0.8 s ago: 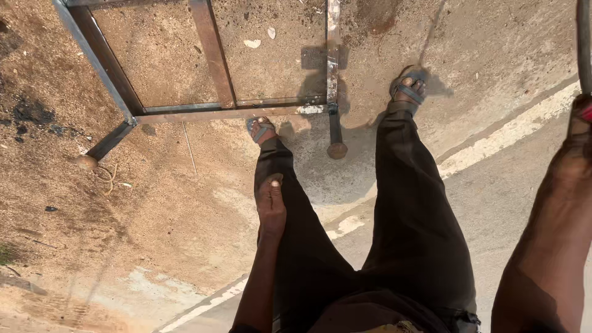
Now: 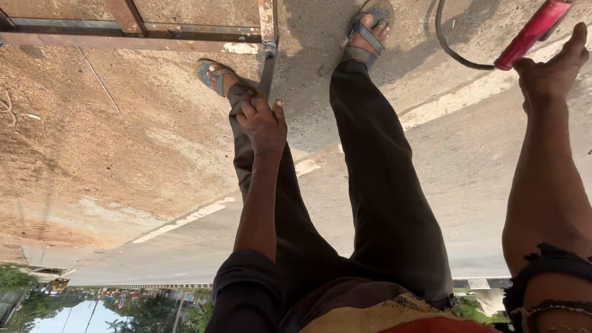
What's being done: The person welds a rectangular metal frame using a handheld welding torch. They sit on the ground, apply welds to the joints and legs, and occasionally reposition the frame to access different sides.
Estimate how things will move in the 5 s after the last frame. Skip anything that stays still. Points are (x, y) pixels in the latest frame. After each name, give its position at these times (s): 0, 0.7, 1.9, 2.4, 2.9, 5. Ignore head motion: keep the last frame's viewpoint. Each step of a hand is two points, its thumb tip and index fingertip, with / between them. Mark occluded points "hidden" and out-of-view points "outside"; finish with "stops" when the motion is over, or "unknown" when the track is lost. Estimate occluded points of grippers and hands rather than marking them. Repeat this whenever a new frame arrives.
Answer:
rusty rectangular metal frame with legs: (134, 23) (216, 45) outside outside outside outside
red-handled welding torch: (536, 31) outside stops
left hand: (277, 104)/(258, 95) (305, 112)/(289, 87) (304, 111)/(294, 85) (312, 119)/(301, 92) (306, 112)/(316, 104) outside
right hand: (514, 66)/(568, 24) (369, 100)/(372, 71) outside outside outside unknown

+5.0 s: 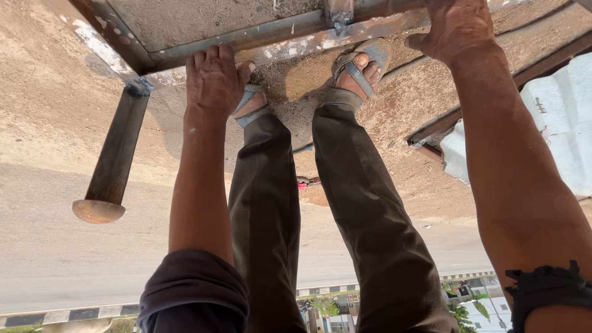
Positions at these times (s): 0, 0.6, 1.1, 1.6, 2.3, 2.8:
rusty rectangular metal frame with legs: (319, 23) outside hidden hidden outside outside
left hand: (248, 71)/(224, 55) (208, 304)/(193, 301) outside outside outside outside

